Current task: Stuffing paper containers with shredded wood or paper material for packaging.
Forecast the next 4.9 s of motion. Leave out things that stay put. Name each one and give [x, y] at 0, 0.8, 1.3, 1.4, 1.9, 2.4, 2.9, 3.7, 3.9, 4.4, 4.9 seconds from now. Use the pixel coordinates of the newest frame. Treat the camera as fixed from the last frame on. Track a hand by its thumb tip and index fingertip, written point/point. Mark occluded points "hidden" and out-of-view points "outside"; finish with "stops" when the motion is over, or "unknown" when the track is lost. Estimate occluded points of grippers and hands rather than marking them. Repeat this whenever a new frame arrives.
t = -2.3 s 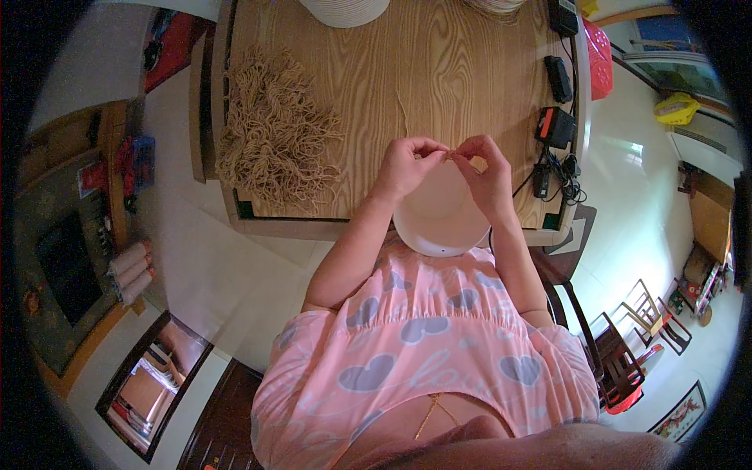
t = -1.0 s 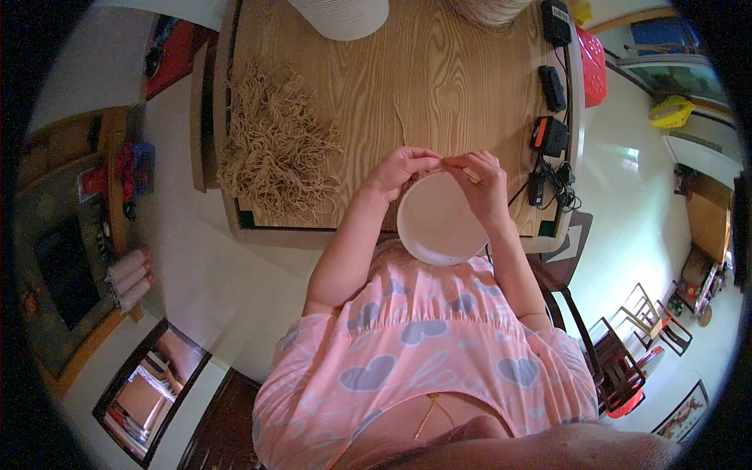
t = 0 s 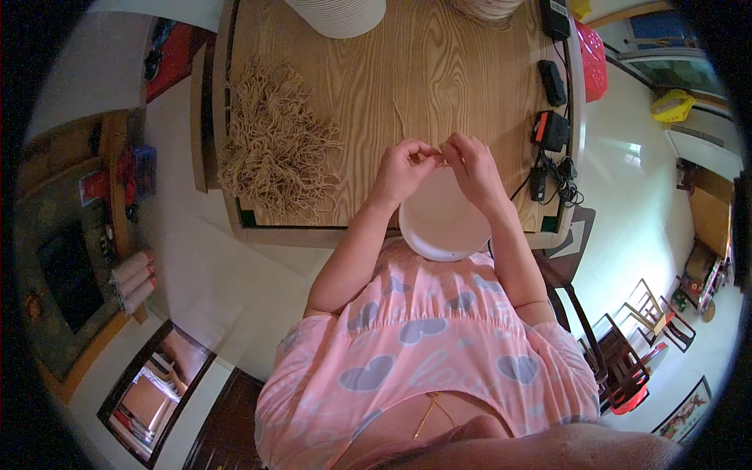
left hand: [437, 159]/[434, 156] [436, 149]/[437, 150] [437, 153]/[435, 154] [438, 154]/[437, 154] [446, 163]/[450, 148] [441, 159]/[439, 153] [440, 155]/[439, 155] [441, 154]/[442, 148] [443, 150]/[443, 146] [440, 141]/[437, 142] [435, 133]/[429, 133]
right hand: [447, 150]/[450, 152] [444, 162]/[450, 149] [446, 162]/[450, 157] [448, 162]/[451, 155] [455, 159]/[455, 157] [453, 158]/[455, 157] [445, 158]/[450, 153] [454, 154]/[454, 150] [451, 155]/[453, 152] [451, 153]/[453, 152] [456, 138]/[448, 148]

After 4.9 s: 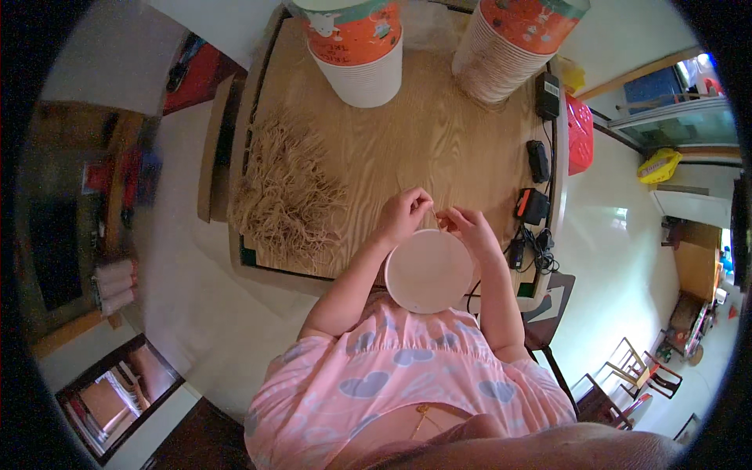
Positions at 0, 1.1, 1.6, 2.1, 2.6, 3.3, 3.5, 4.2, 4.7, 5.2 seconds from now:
single strand of tan twine: [431, 211] [429, 208] [428, 211] [426, 228] [427, 230] [432, 241] [431, 241] stops
left hand: [430, 205]/[425, 204] [427, 197]/[425, 197] [422, 201]/[418, 202] [421, 232]/[427, 219] [422, 227]/[423, 227] [417, 233]/[417, 231] [419, 234]/[420, 233] [420, 229]/[420, 228] [419, 229]/[419, 227] [417, 227]/[416, 221]
right hand: [447, 211]/[439, 218] [437, 209]/[436, 221] [439, 210]/[437, 217] [429, 231]/[429, 234] [439, 227]/[441, 222] [440, 243]/[442, 238] stops

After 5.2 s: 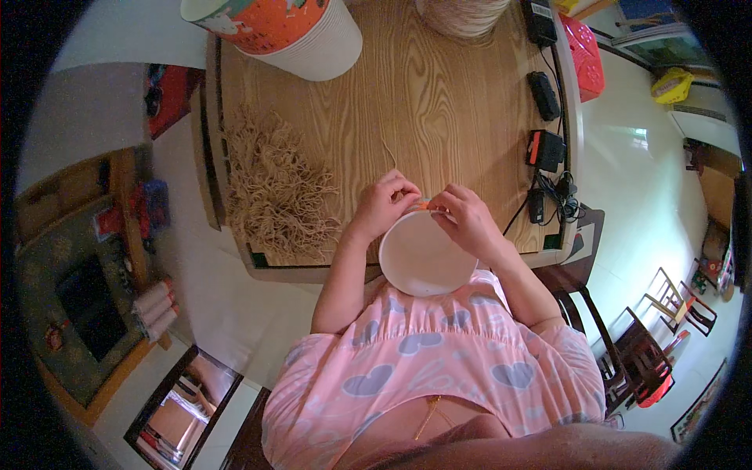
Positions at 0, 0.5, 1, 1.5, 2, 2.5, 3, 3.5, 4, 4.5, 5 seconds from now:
paper bucket with white interior: [428, 250] [405, 245] [400, 236] [398, 227] [406, 243] stops
single strand of tan twine: [428, 210] [415, 174] [408, 162] [428, 392] [419, 265] [417, 253] [418, 250] [434, 190] [430, 189] stops
left hand: [415, 198]/[413, 192] [380, 234]/[349, 216] [373, 262]/[352, 250] [382, 181]/[383, 178] [426, 249]/[427, 204] [421, 227]/[420, 224] [424, 226]/[423, 219] [418, 189]/[416, 191] [415, 186]/[411, 193] [409, 184]/[410, 187] [412, 183]/[413, 185]
right hand: [440, 216]/[439, 206] [450, 245]/[458, 237] [403, 147]/[410, 138] [468, 311]/[465, 305] [429, 231]/[433, 226] [435, 234]/[432, 224] [436, 228]/[438, 222] [458, 169]/[447, 162] [439, 178]/[432, 172] [432, 179]/[423, 175] [428, 178]/[421, 176]

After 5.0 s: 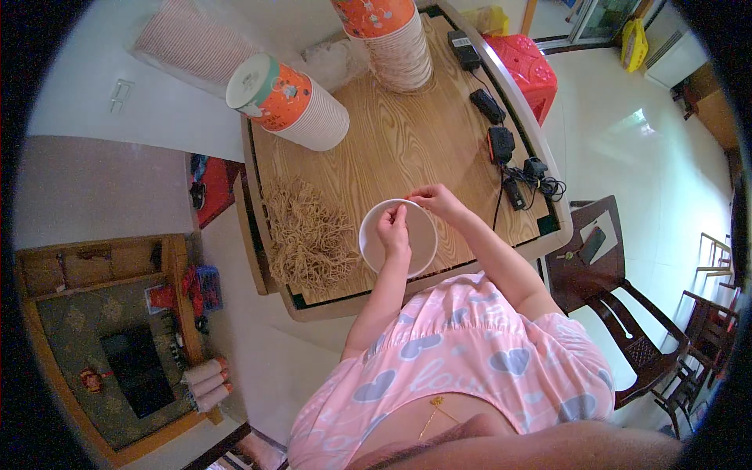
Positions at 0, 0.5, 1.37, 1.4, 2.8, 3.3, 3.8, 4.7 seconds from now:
paper bucket with white interior: [399, 239] [391, 237] [428, 240] [431, 240] [427, 252] [428, 253] [429, 248] [420, 253]
single strand of tan twine: [408, 201] [410, 201] [406, 200] [407, 200] [398, 211] [404, 208] [398, 208] [390, 218]
left hand: [402, 206]/[404, 208] [404, 207]/[405, 207] [404, 208]/[399, 206] [406, 208]/[400, 206] [394, 212]/[392, 206] [403, 217]/[403, 214] [399, 215]/[398, 213] [389, 221]/[387, 220]
right hand: [411, 198]/[408, 200] [408, 201]/[408, 205] [409, 187]/[411, 186] [409, 187]/[411, 186] [405, 207]/[406, 206] [399, 199]/[401, 199] [394, 203]/[398, 199] [395, 220]/[398, 218]

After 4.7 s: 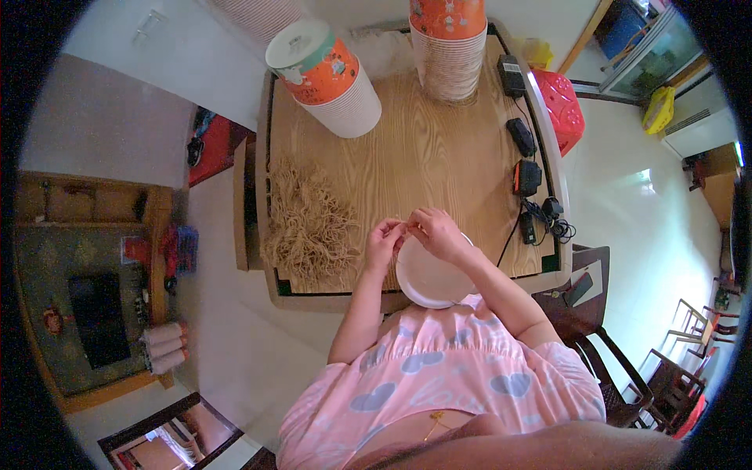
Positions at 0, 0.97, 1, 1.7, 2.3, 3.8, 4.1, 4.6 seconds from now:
single strand of tan twine: [405, 226] [409, 231] [409, 232] [410, 227] [421, 227] [430, 246] stops
left hand: [402, 227]/[401, 226] [400, 227]/[403, 227] [400, 227]/[403, 227] [405, 223]/[405, 224] [416, 224]/[417, 224] [423, 225]/[419, 226] stops
right hand: [413, 229]/[415, 227] [416, 232]/[417, 229] [416, 233]/[417, 230] [416, 227]/[418, 224] [425, 223]/[424, 223] [434, 219]/[435, 217] [430, 224]/[433, 222] [430, 223]/[431, 222]

